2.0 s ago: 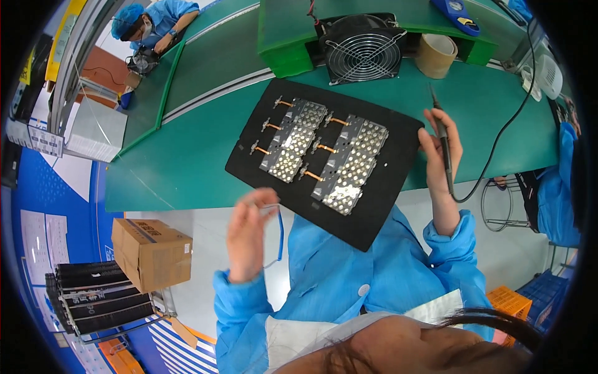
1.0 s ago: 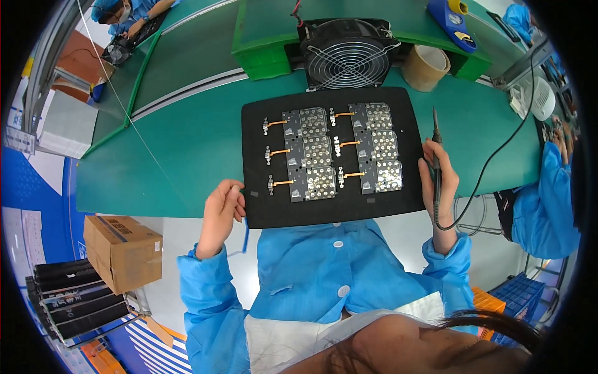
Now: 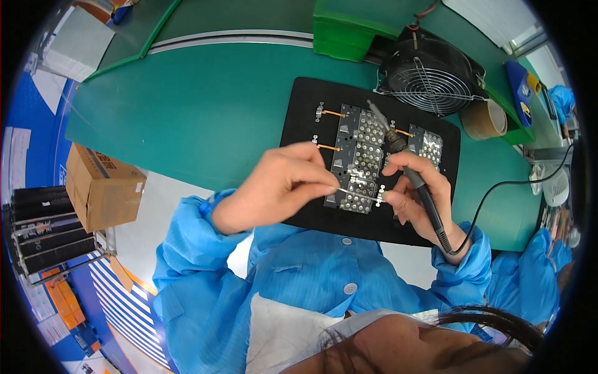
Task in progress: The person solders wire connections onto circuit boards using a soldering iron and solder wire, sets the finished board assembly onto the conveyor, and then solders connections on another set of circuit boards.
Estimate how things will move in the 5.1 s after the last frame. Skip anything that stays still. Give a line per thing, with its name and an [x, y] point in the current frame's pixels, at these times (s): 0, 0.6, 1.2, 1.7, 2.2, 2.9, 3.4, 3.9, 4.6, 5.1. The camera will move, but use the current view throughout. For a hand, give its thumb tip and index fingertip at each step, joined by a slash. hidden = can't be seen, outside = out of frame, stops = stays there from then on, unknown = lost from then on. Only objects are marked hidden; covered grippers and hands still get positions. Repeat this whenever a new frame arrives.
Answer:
corded soldering iron: [409, 166] [407, 145] stops
thin silver solder wire: [220, 173] [195, 137] [198, 130] [199, 127] [203, 119] [223, 107] [233, 110] stops
left hand: [328, 190]/[337, 185] [279, 126]/[281, 119] [291, 123]/[293, 116] [290, 123]/[291, 116] [300, 118]/[302, 112] [332, 118]/[332, 107] stops
right hand: [387, 200]/[388, 159] [391, 158]/[398, 124] [387, 151]/[391, 125] stops

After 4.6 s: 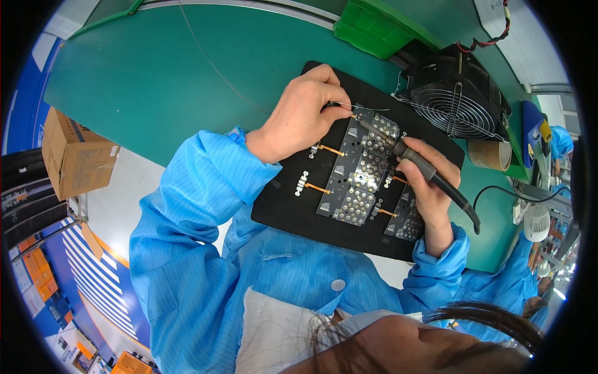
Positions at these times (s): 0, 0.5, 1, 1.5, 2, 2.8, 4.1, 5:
corded soldering iron: [415, 160] [416, 159] [417, 159] [447, 186] [502, 197] [402, 197] stops
thin silver solder wire: [232, 87] [232, 87] [233, 87] [351, 99] [173, 125] [168, 145] [174, 121] [234, 107]
left hand: [345, 112]/[347, 106] [345, 111]/[345, 106] [344, 111]/[346, 106] [338, 107]/[339, 100] [283, 132]/[283, 128] [288, 157]/[290, 154] [304, 150]/[306, 147] [331, 146]/[334, 139]
right hand: [399, 165]/[407, 140] [400, 164]/[407, 139] [403, 163]/[408, 139] [434, 191]/[441, 170] [500, 192]/[511, 186] [383, 199]/[393, 173] stops

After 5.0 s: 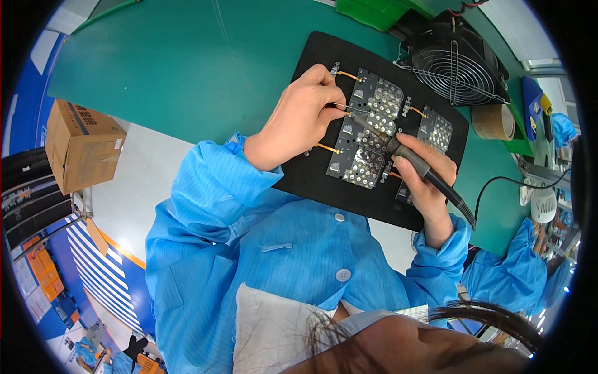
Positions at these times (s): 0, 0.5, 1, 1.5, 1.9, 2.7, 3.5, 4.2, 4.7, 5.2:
corded soldering iron: [408, 156] [410, 155] [410, 155] [410, 155] [435, 167] [440, 192] [396, 192] [397, 189] stops
thin silver solder wire: [243, 75] [246, 78] [248, 79] [249, 80] [356, 105] [188, 113] [211, 88] [248, 90] [253, 91] [254, 93]

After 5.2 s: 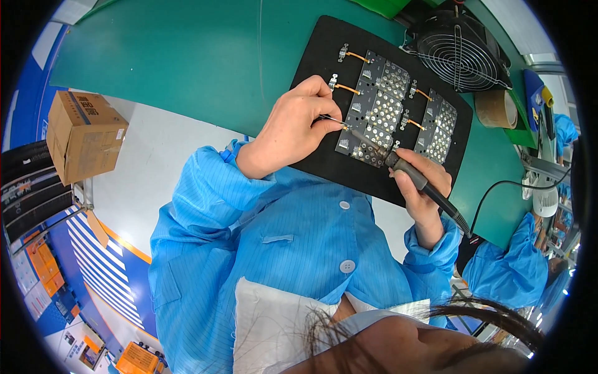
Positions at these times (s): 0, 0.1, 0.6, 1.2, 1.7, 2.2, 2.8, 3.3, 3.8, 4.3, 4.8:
corded soldering iron: [406, 169] [407, 171] [407, 169] [409, 167] [408, 170] [464, 184] [493, 169] [462, 160] [466, 145] stops
thin silver solder wire: [262, 73] [261, 73] [262, 74] [262, 73] [262, 74] [224, 46] [349, 48] [313, 60] [310, 41] [313, 38] [323, 44]
left hand: [334, 127]/[335, 120] [334, 127]/[335, 120] [336, 126]/[338, 119] [337, 125]/[338, 119] [336, 126]/[337, 121] [319, 93]/[312, 91] [439, 169]/[437, 163] [407, 132]/[413, 129] [397, 94]/[402, 89] [403, 93]/[408, 89] [410, 90]/[417, 84]
right hand: [393, 174]/[398, 152] [393, 175]/[397, 152] [394, 173]/[399, 151] [396, 171]/[401, 150] [397, 172]/[400, 151] [457, 182]/[463, 163] [478, 167]/[491, 146] [447, 168]/[454, 144] [455, 144]/[461, 126] stops

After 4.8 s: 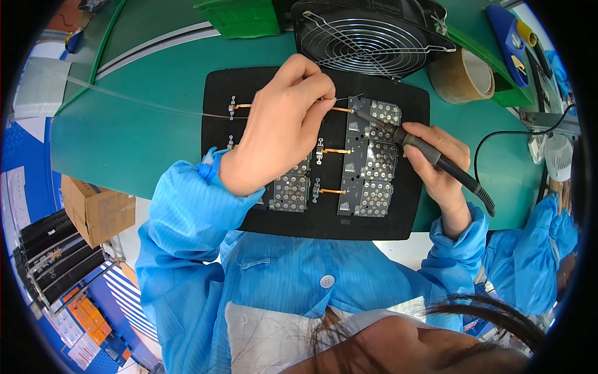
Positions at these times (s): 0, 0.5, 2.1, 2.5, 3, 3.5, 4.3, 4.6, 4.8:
corded soldering iron: [420, 146] [421, 148] [426, 142] [437, 146] [493, 134] [419, 187] stops
thin silver solder wire: [206, 115] [250, 91] [244, 86] [244, 86] [213, 112] [203, 133] [230, 119] [246, 113] [249, 112]
left hand: [325, 109]/[329, 98] [336, 113]/[338, 103] [337, 110]/[336, 104] [337, 110]/[337, 103] [307, 124]/[311, 117] [311, 156]/[311, 151] [330, 154]/[331, 149] [331, 148]/[330, 138] [333, 148]/[334, 136]
right hand: [404, 150]/[407, 126] [404, 152]/[407, 128] [410, 147]/[411, 124] [422, 150]/[423, 128] [494, 137]/[505, 125] [403, 190]/[409, 167] stops

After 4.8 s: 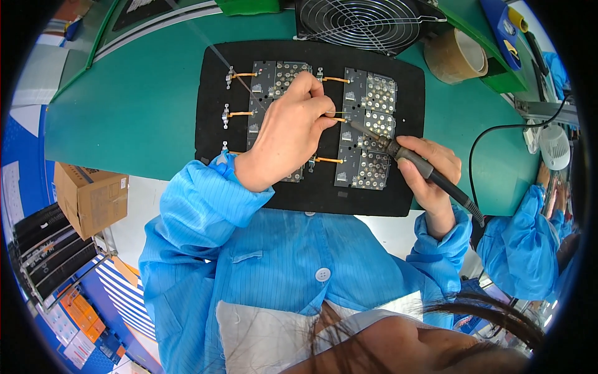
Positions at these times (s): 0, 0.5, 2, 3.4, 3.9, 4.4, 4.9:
corded soldering iron: [412, 159] [413, 159] [416, 157] [472, 140] [396, 178] [414, 200] [408, 199]
thin silver solder wire: [246, 86] [246, 87] hidden [238, 103] [253, 119] [214, 126] [218, 127]
right hand: [397, 161]/[401, 138] [399, 162]/[403, 139] [400, 160]/[403, 138] [455, 132]/[463, 109] [379, 196]/[383, 167] [391, 212]/[403, 176] [389, 200]/[396, 179]

